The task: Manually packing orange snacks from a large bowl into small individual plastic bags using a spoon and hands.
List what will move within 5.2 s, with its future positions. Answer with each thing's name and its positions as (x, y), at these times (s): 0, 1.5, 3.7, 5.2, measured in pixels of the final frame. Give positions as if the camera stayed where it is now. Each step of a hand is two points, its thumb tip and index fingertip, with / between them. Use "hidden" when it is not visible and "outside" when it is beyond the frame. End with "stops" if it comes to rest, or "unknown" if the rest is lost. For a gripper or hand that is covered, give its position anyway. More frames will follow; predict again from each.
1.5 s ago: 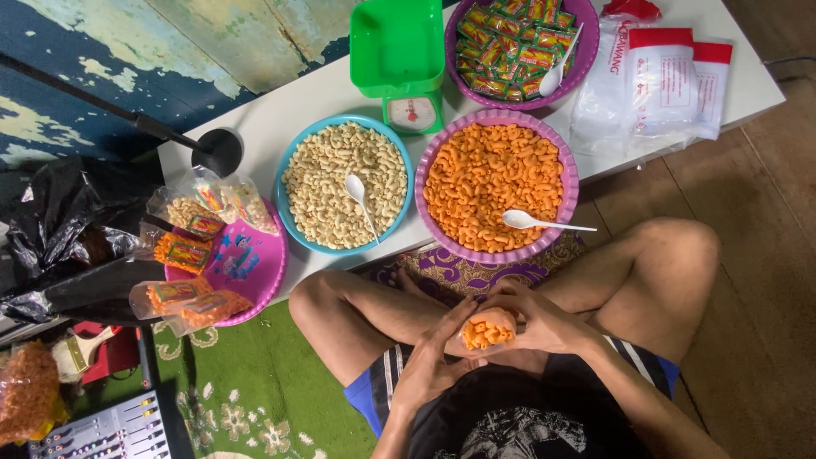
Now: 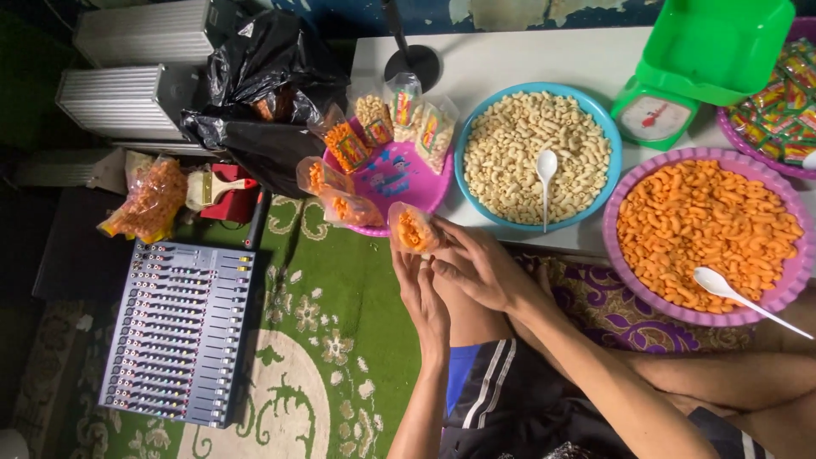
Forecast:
small clear bag filled with orange snacks: (412, 229) (387, 218) (392, 212) (392, 212)
left hand: (422, 265)/(391, 236) (392, 236)/(373, 223) outside outside
right hand: (428, 268)/(428, 218) (388, 188)/(391, 221) outside outside

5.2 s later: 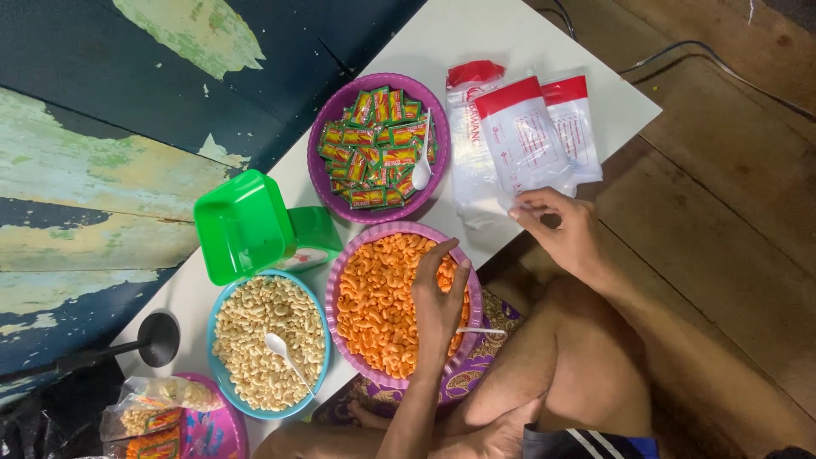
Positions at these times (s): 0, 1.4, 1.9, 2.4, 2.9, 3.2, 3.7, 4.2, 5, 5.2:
small empty clear plastic bag: (520, 201) outside outside outside outside outside (415, 455) (430, 441) outside outside
left hand: (466, 260)/(454, 239) outside outside outside outside outside outside (416, 454)/(419, 445) outside outside
right hand: (515, 213)/(519, 202) outside/(453, 450) outside/(439, 429) outside outside outside/(447, 457) (463, 451)/(441, 446) (457, 451)/(450, 435) outside outside

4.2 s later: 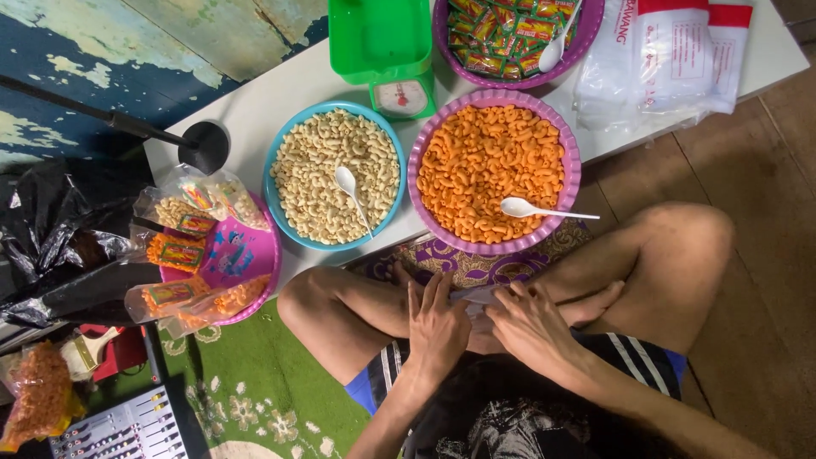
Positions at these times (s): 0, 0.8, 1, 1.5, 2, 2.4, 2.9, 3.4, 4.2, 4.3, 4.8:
small empty clear plastic bag: (477, 307) (497, 334) (497, 348) (492, 346) (491, 349) (504, 335) (504, 338) (498, 360) (521, 346) (525, 351) (515, 343)
left hand: (464, 312)/(467, 307) (477, 345)/(484, 331) (481, 335)/(483, 324) (453, 327)/(460, 334) (460, 325)/(466, 314) (483, 318)/(498, 306) (491, 330)/(490, 322) (483, 314)/(485, 313) (493, 318)/(498, 293) (496, 314)/(497, 305) (474, 312)/(472, 310)
right hand: (499, 323)/(495, 309) (516, 327)/(511, 335) (526, 328)/(518, 337) (513, 317)/(509, 315) (520, 323)/(505, 306) (521, 311)/(510, 297) (531, 311)/(504, 311) (516, 334)/(513, 332) (529, 312)/(523, 305) stops

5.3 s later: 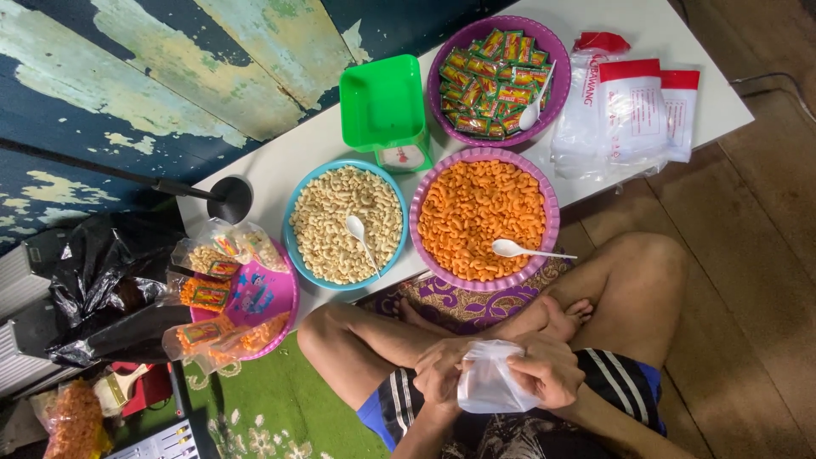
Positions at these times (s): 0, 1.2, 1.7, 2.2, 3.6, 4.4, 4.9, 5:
small empty clear plastic bag: (493, 377) (475, 315) (472, 324) (474, 325) (477, 328) (473, 323) (476, 335) (477, 336)
left hand: (476, 365)/(464, 350) (468, 321)/(466, 332) (462, 329)/(467, 322) (466, 328)/(467, 312) (465, 328)/(464, 331) (464, 327)/(469, 312) (466, 336)/(473, 320) (474, 333)/(480, 321)
right hand: (513, 367)/(511, 361) (487, 333)/(484, 323) (494, 327)/(484, 311) (496, 325)/(488, 316) (488, 329)/(494, 329) (496, 329)/(482, 312) (496, 334)/(488, 324) (495, 334)/(495, 330)

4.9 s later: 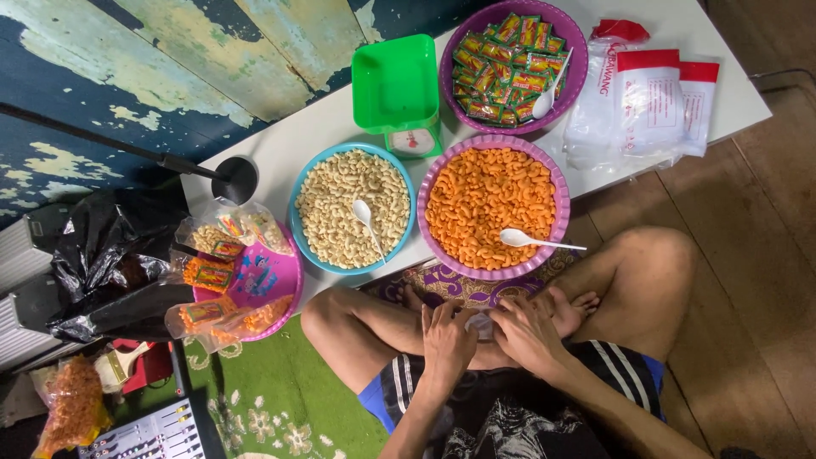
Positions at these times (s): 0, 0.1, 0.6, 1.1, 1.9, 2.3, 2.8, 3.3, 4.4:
small empty clear plastic bag: (479, 325) (481, 326) (491, 333) (486, 337) (497, 335) (485, 328) (490, 342) (502, 357) (487, 332)
left hand: (470, 326)/(477, 310) (479, 323)/(485, 311) (482, 328)/(482, 327) (468, 327)/(470, 321) (463, 360)/(470, 328) (489, 342)/(487, 337) (483, 357)/(478, 345) (483, 368)/(478, 359) (473, 328)/(472, 332)
right hand: (500, 325)/(492, 315) (499, 325)/(499, 322) (509, 309)/(499, 302) (501, 326)/(503, 325) (510, 326)/(520, 317) (503, 332)/(504, 306) (520, 355)/(509, 324) (508, 346)/(500, 337) (509, 338)/(498, 330)

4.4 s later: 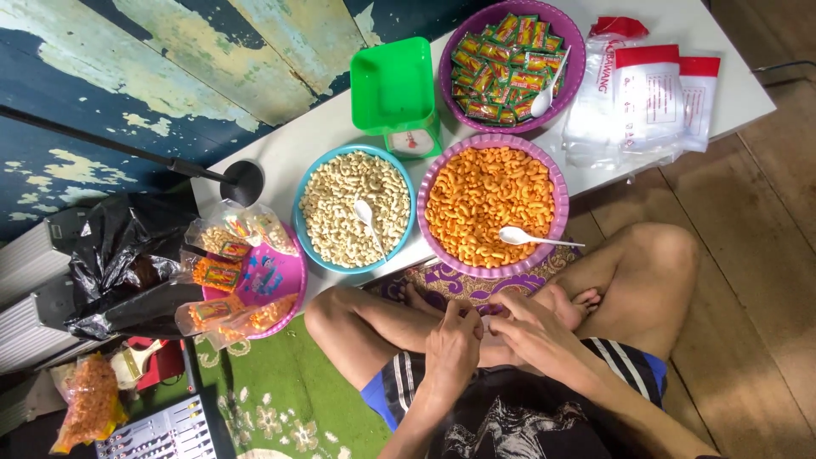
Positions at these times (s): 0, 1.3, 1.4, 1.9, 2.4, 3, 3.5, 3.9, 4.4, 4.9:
left hand: (474, 322)/(473, 326) (487, 311)/(466, 308) (486, 311)/(467, 314) (481, 317)/(471, 323) (484, 318)/(470, 313) (489, 321)/(472, 301) (468, 316)/(466, 316) (472, 318)/(470, 318) (470, 324)/(463, 314) (480, 318)/(467, 308)
right hand: (511, 333)/(499, 325) (504, 324)/(491, 298) (498, 320)/(491, 297) (497, 312)/(494, 297) (499, 311)/(501, 300) (502, 317)/(500, 309) (504, 322)/(504, 313) (506, 312)/(508, 306) stops

